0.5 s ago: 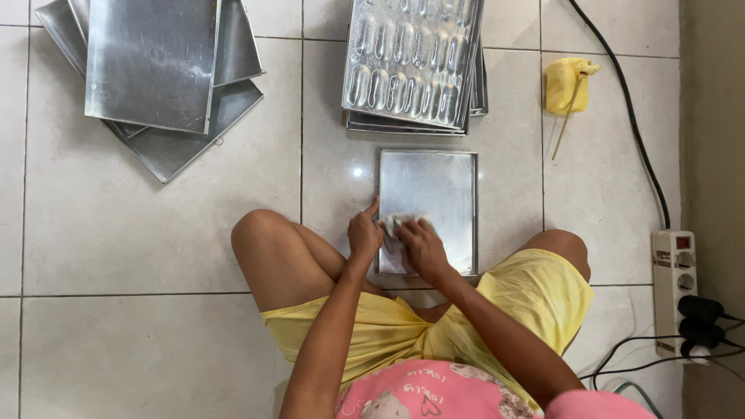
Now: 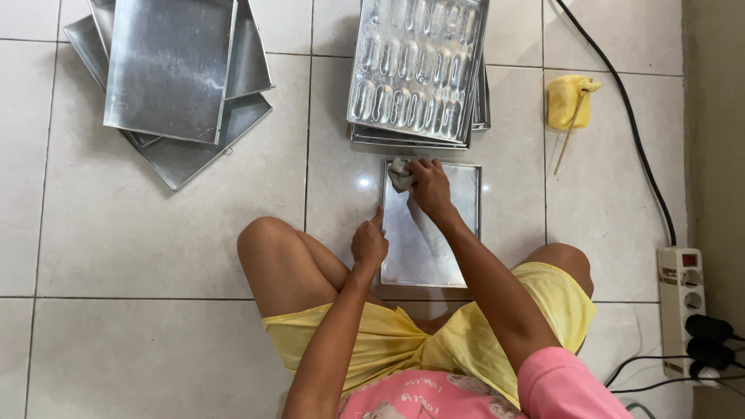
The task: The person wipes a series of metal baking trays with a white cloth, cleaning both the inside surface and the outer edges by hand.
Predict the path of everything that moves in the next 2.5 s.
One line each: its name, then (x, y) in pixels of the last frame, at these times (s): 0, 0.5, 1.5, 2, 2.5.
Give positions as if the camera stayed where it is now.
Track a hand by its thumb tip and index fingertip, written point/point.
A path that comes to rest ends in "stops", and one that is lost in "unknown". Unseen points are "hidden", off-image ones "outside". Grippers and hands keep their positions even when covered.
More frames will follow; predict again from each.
white cloth: (402, 175) (408, 253) (438, 207) (451, 236) (470, 182)
left hand: (381, 231)/(381, 208) (384, 232)/(381, 211) (420, 214)/(428, 198) (454, 260)/(449, 231) (477, 194)/(484, 167)
right hand: (415, 184)/(408, 172) (418, 266)/(408, 258) (487, 220)/(492, 200) (480, 219)/(485, 202) (479, 221)/(484, 204)

